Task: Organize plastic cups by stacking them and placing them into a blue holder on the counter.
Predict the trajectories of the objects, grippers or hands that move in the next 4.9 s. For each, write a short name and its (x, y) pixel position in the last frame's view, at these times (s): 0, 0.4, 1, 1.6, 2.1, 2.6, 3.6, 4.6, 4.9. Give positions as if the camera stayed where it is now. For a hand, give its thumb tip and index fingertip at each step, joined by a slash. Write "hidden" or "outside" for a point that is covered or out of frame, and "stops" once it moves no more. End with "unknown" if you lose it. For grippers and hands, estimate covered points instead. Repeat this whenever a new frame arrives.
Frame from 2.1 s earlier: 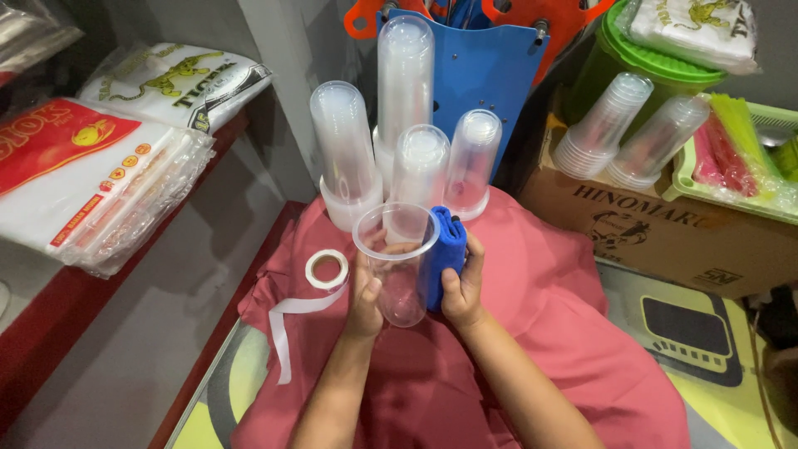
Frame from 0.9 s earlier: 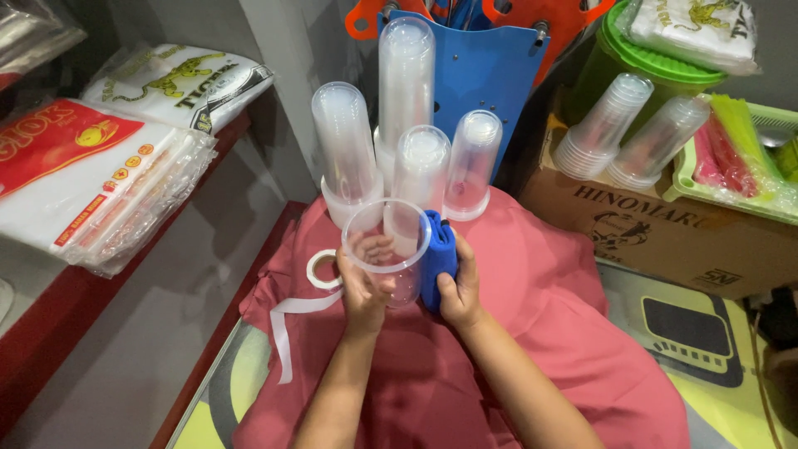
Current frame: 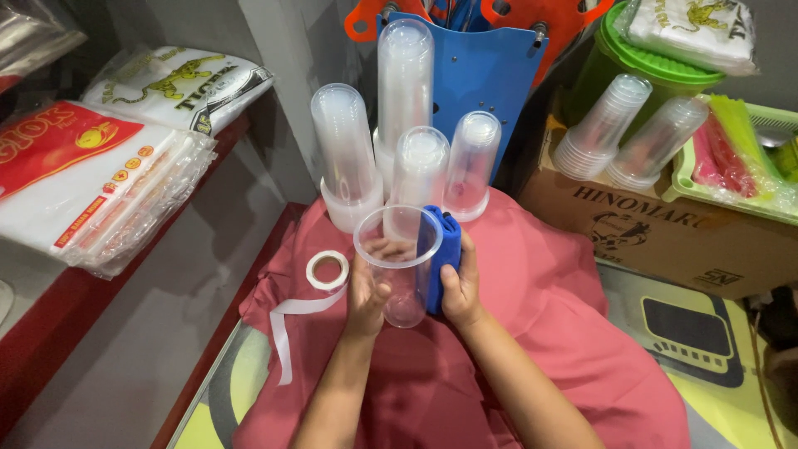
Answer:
left hand: (382, 289)/(383, 235) (366, 260)/(366, 235) (401, 308)/(378, 232) (380, 282)/(364, 231) (405, 310)/(382, 233) (395, 298)/(373, 242) (419, 299)/(378, 236) (402, 296)/(376, 235) (417, 311)/(377, 238)
right hand: (444, 265)/(448, 219) (444, 277)/(457, 233) (438, 267)/(445, 221) (434, 282)/(451, 240) (444, 276)/(457, 233) (414, 300)/(458, 230) (452, 285)/(469, 239) (455, 278)/(466, 230) (457, 277)/(468, 231)

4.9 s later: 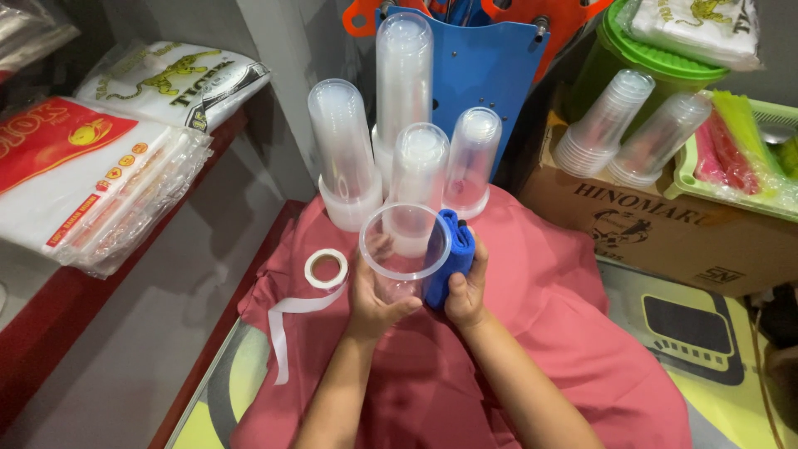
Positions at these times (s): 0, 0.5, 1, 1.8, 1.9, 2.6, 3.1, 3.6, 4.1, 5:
left hand: (418, 309)/(379, 235) (409, 293)/(377, 238) (421, 311)/(394, 240) (415, 311)/(394, 237) (410, 303)/(386, 233) (382, 285)/(386, 230) (386, 277)/(372, 239) (399, 310)/(401, 240) (388, 290)/(376, 223) (409, 304)/(368, 229)

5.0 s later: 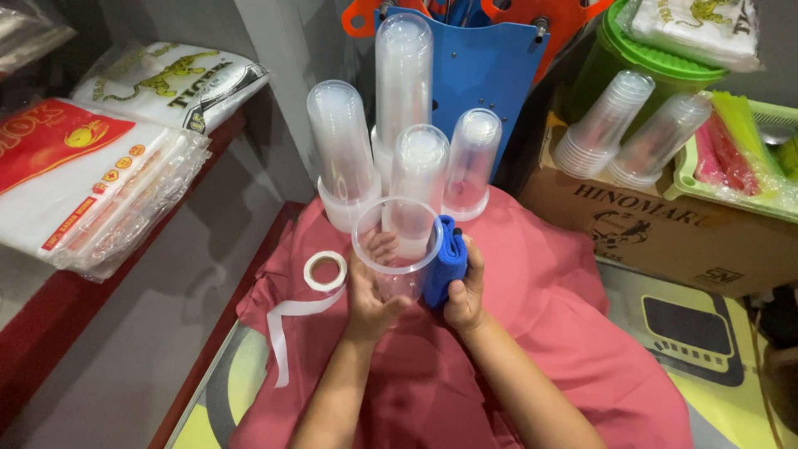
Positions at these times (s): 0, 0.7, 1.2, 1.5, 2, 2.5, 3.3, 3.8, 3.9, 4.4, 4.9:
rolled blue cloth with black handle: (446, 259) (447, 256) (449, 257) (447, 255) (435, 254) (436, 254) (441, 253) (441, 253) (440, 253) (437, 250) (486, 251)
left hand: (408, 304)/(367, 229) (408, 293)/(367, 226) (417, 297)/(376, 228) (414, 294)/(374, 230) (407, 294)/(356, 230) (400, 286)/(359, 226) (396, 297)/(361, 230) (409, 291)/(371, 229) (406, 293)/(373, 230) (407, 299)/(377, 229) (426, 305)/(377, 245)
right hand: (455, 282)/(464, 235) (457, 277)/(465, 231) (454, 277)/(472, 232) (453, 276)/(464, 240) (444, 273)/(446, 226) (446, 269)/(447, 227) (448, 270)/(450, 223) (448, 271)/(461, 239) (449, 270)/(460, 238) (447, 262)/(448, 218) (501, 260)/(525, 223)

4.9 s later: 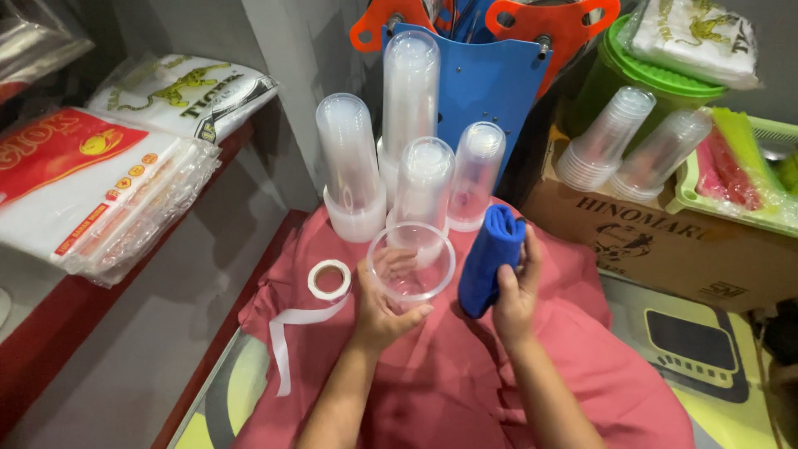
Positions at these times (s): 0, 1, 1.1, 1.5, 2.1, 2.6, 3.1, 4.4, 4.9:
single clear plastic cup: (409, 271) (414, 278) (416, 280) (417, 278) (418, 281) (416, 283) (424, 282) (430, 285) (423, 292)
rolled blue cloth with black handle: (491, 259) (470, 286) (464, 300) (479, 264) (474, 273) (469, 297) (487, 286) (485, 296) (481, 315)
left hand: (433, 312)/(385, 252) (439, 316)/(406, 252) (439, 315)/(409, 253) (447, 325)/(397, 246) (414, 311)/(399, 254) (432, 323)/(404, 256) (424, 321)/(410, 260) (444, 320)/(410, 258) (453, 326)/(423, 266)
right hand: (507, 269)/(530, 233) (478, 310)/(459, 285) (471, 320)/(453, 300) (486, 282)/(467, 251) (481, 294)/(464, 264) (471, 324)/(456, 292) (485, 308)/(477, 276) (486, 320)/(473, 286) (495, 350)/(500, 313)

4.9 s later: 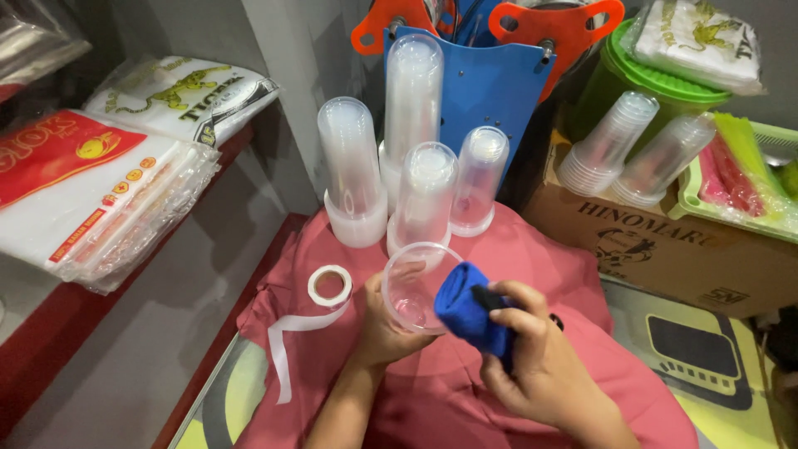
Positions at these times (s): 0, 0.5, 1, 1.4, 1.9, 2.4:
single clear plastic cup: (420, 292) (446, 312) (445, 306) (451, 312) (449, 304) (431, 298)
rolled blue cloth with black handle: (478, 314) (477, 309) (482, 308) (466, 319) (449, 310) (432, 305)
left hand: (450, 325)/(420, 265) (460, 336)/(432, 288) (458, 326)/(427, 286) (458, 339)/(438, 291) (459, 325)/(428, 288) (369, 301)/(368, 247)
right hand: (492, 350)/(497, 312) (511, 351)/(459, 307) (534, 341)/(483, 303) (503, 341)/(470, 319) (480, 338)/(458, 322) (467, 351)/(456, 333)

